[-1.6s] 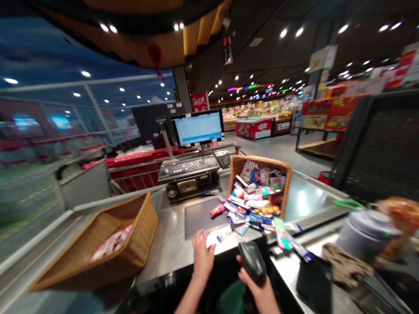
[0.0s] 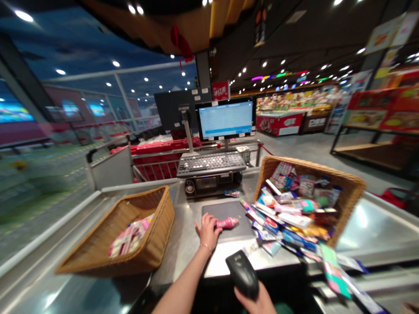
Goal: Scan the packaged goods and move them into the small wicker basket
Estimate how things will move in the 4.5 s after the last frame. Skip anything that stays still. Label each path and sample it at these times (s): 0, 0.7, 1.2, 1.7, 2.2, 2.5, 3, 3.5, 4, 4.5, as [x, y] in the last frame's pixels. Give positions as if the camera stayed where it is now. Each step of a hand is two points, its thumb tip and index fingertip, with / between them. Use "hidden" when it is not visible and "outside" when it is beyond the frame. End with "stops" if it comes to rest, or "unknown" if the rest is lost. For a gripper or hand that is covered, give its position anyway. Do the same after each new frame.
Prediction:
black handheld barcode scanner: hidden [223, 253] [221, 254] [222, 256] [223, 262] [221, 265] [221, 265] [223, 270] [224, 272] [224, 274]
pink toothbrush pack: [227, 223] [202, 206] [202, 200] [203, 201] [203, 201] [202, 202] [201, 204] [201, 204] [201, 203] [202, 201]
left hand: [219, 228]/[219, 223] [196, 212]/[196, 207] [195, 207]/[195, 203] [195, 209]/[196, 205] [194, 209]/[195, 204] [195, 210]/[194, 205] [194, 211]/[194, 206] [194, 211]/[194, 206] [193, 210]/[193, 205] [192, 207]/[193, 203]

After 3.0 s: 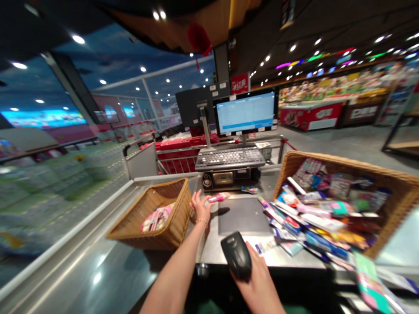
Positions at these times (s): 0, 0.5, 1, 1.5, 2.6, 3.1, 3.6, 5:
black handheld barcode scanner: [236, 255] [238, 259] [238, 261] [239, 263] [233, 257] [228, 254] hidden [203, 258]
pink toothbrush pack: [218, 197] [218, 197] [218, 196] [219, 194] [216, 186] [211, 184] [202, 182] [177, 184]
left hand: [211, 203]/[211, 198] [211, 203]/[211, 198] [210, 202]/[210, 198] [209, 199]/[210, 195] [206, 191]/[206, 187] [200, 189]/[200, 185] [189, 188]/[189, 184] [161, 194]/[159, 190]
right hand: [235, 266]/[238, 244] [238, 268]/[241, 243] [236, 270]/[239, 247] [237, 272]/[239, 248] [230, 267]/[233, 242] [226, 267]/[230, 240] unknown

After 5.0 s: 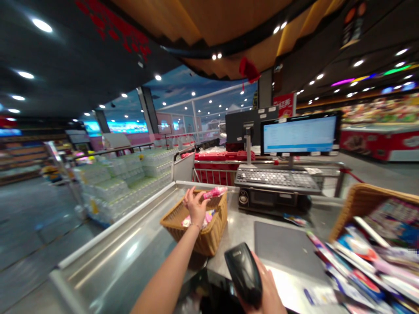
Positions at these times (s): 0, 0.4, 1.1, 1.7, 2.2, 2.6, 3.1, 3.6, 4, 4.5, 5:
black handheld barcode scanner: [244, 273] [243, 274] [248, 275] [256, 278] [267, 280] [279, 283] [290, 286] [300, 292] [309, 299] outside outside
pink toothbrush pack: [214, 193] [194, 209] stops
left hand: [206, 198]/[205, 194] [205, 198]/[203, 194] [212, 198]/[211, 194] [222, 199]/[221, 195] [235, 202]/[234, 198] [246, 204]/[246, 200] [257, 209]/[257, 204] [267, 220]/[268, 214] [276, 227]/[277, 221] [291, 242]/[292, 235] [308, 265]/[310, 256]
right hand: [240, 287]/[242, 257] [238, 288]/[241, 259] [243, 287]/[247, 258] [252, 287]/[255, 262] [261, 288]/[264, 262] [273, 293]/[276, 267] [284, 293]/[287, 271] [294, 298]/[296, 276] [303, 306]/[305, 284] outside/[318, 301] outside

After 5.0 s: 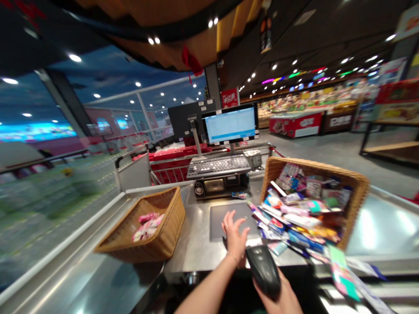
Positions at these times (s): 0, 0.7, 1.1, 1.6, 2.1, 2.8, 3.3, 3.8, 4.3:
black handheld barcode scanner: [263, 270] [267, 276] [261, 280] [255, 279] [255, 278] [252, 279] [250, 281] stops
white and blue toothbrush pack: [255, 247] [255, 247] [254, 244] [243, 238] [248, 239] [250, 243] [241, 236] [231, 225] [225, 218]
left hand: [245, 229]/[246, 222] [250, 244]/[253, 241] [248, 249]/[245, 245] [229, 241]/[228, 237] [238, 239]/[238, 239] [244, 248]/[242, 245] [233, 243]/[232, 239] [223, 230]/[223, 229] [217, 223]/[216, 223]
right hand: [257, 277]/[258, 264] [261, 280]/[263, 266] [256, 286]/[258, 271] [251, 287]/[253, 272] [248, 286]/[247, 270] [246, 285]/[247, 269] [245, 287]/[247, 272] stops

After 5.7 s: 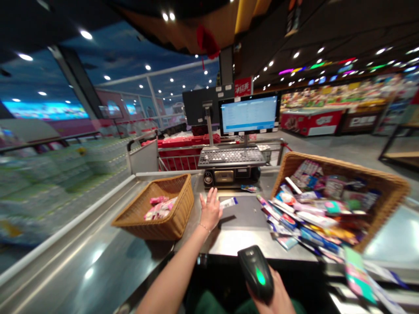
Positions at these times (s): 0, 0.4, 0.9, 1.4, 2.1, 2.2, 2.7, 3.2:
black handheld barcode scanner: [256, 272] [253, 272] [249, 270] [245, 269] [239, 267] [237, 267] [233, 267] [231, 268]
white and blue toothbrush pack: [228, 203] [226, 201] [223, 197] [218, 193] [213, 190] [213, 190] [210, 188] [204, 186]
right hand: [253, 280]/[253, 260] [249, 280]/[250, 258] [245, 278]/[247, 256] [240, 277]/[240, 256] [233, 275]/[235, 250] [232, 275]/[233, 251] [228, 277]/[228, 250] [226, 275]/[226, 251]

